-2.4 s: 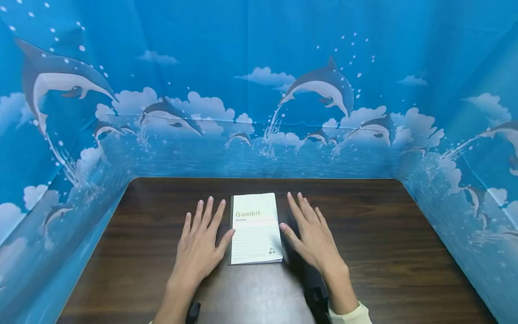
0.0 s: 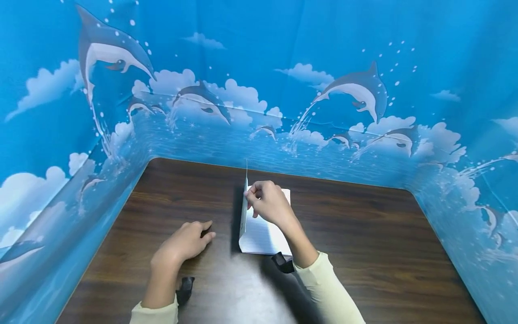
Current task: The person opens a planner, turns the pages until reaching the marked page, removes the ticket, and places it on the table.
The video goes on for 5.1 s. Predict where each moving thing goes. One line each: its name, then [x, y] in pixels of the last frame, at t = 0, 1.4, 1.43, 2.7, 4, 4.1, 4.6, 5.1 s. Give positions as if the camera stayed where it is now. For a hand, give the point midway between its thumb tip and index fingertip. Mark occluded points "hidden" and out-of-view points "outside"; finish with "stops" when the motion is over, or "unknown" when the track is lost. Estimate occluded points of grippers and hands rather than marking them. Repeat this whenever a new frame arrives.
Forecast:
pale green lined notebook: [261, 229] [248, 218] stops
left hand: [208, 228] [185, 243] stops
right hand: [240, 198] [194, 214] [194, 214] [277, 200] [286, 198] [287, 196] [279, 184] [259, 176]

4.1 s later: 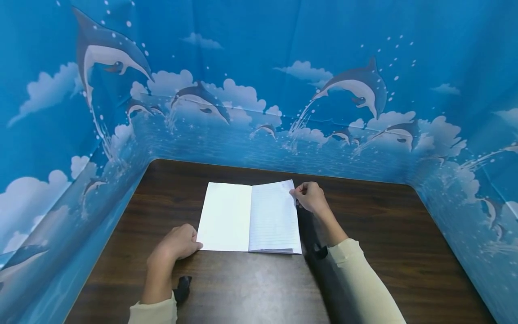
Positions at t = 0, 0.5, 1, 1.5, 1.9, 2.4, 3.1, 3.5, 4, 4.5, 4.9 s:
right hand: [288, 194] [280, 183] [259, 175] [236, 173] [217, 178] [205, 192] [222, 198] [261, 200] [284, 200] [285, 199] [286, 195]

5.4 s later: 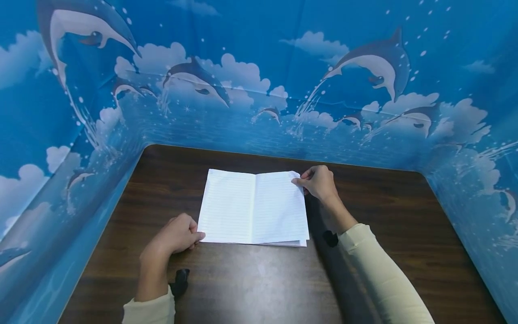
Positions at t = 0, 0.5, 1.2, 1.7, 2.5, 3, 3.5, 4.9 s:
right hand: [292, 181] [290, 175] [270, 162] [247, 158] [215, 164] [205, 180] [203, 183] [288, 188]

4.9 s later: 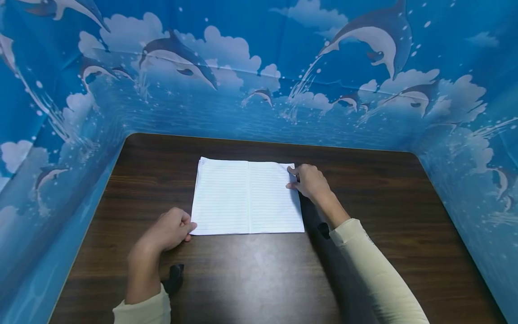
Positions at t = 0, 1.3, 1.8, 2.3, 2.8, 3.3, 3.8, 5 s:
left hand: [185, 233] [185, 233] [186, 232] [186, 231] [185, 229] [189, 230] [195, 226] [194, 226]
right hand: [283, 176] [289, 178] [287, 167] [270, 155] [247, 152] [221, 152] [203, 166] [264, 167]

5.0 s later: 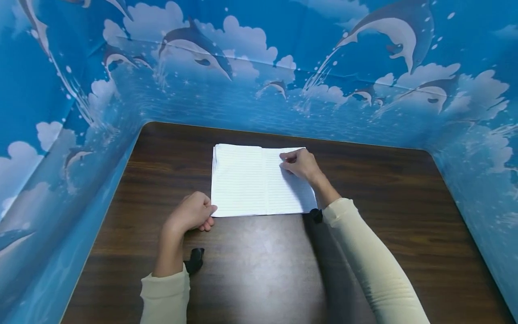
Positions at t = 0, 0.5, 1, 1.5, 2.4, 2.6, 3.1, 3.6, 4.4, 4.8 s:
right hand: [276, 159] [297, 162] [297, 165] [303, 166] [303, 152] [296, 148] [269, 142] [245, 146] [217, 166] [216, 171]

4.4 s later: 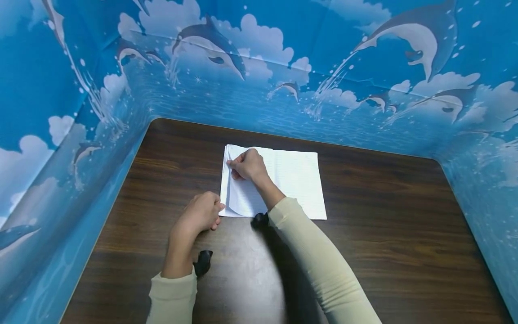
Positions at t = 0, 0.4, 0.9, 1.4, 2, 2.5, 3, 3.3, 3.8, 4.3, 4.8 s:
right hand: [225, 166] [224, 171] [276, 166] [305, 167] [310, 168] [315, 169] [315, 159] [313, 157] [303, 151] [288, 147] [262, 145]

